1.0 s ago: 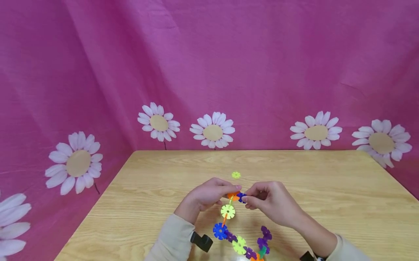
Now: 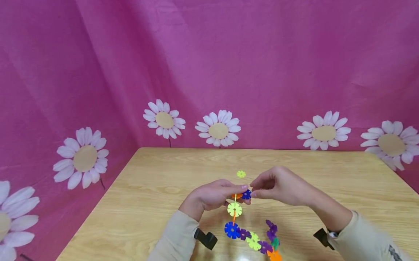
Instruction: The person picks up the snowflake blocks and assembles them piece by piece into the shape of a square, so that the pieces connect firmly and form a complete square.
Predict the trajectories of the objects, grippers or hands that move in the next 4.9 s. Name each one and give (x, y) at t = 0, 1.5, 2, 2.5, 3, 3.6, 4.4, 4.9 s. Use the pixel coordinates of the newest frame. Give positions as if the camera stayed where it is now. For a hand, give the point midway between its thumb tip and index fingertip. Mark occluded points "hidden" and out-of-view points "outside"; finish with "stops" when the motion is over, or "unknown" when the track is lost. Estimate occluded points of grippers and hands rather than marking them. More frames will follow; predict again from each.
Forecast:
yellow-green snowflake block: (241, 174) (241, 175) (243, 174) (250, 183) (258, 188) (257, 193) stops
right hand: (251, 189) (244, 173) (244, 171) (253, 178) (261, 183) (261, 188) stops

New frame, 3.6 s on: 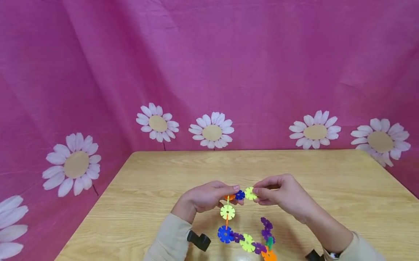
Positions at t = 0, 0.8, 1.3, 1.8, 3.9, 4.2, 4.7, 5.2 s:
blue snowflake block: (240, 195) (239, 195) (239, 195) (236, 193) (234, 192) stops
yellow-green snowflake block: (251, 194) (247, 195) (248, 195) (245, 193) (244, 192) stops
left hand: (242, 193) (242, 193) (241, 192) (240, 190) (236, 189) stops
right hand: (254, 188) (250, 190) (251, 187) (249, 191) (229, 184) (232, 184) (246, 190) (255, 192)

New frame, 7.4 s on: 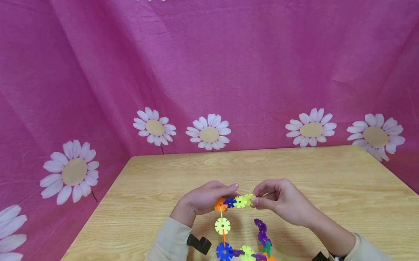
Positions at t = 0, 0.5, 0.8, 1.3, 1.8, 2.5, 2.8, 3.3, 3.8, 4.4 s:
blue snowflake block: (230, 203) (227, 207) (225, 204) (221, 200) (220, 201) (225, 206) (225, 205) (225, 205) (227, 204) (232, 210)
yellow-green snowflake block: (240, 202) (237, 206) (235, 204) (231, 199) (230, 201) (235, 206) (235, 207) (234, 208) (236, 205) (239, 209)
yellow-green snowflake block: (249, 200) (247, 202) (245, 199) (241, 194) (240, 196) (244, 203) (245, 204) (244, 204) (245, 202) (248, 208)
right hand: (254, 197) (251, 200) (256, 195) (256, 213) (259, 199) (256, 198) (255, 199) (253, 200) (253, 200) (255, 206)

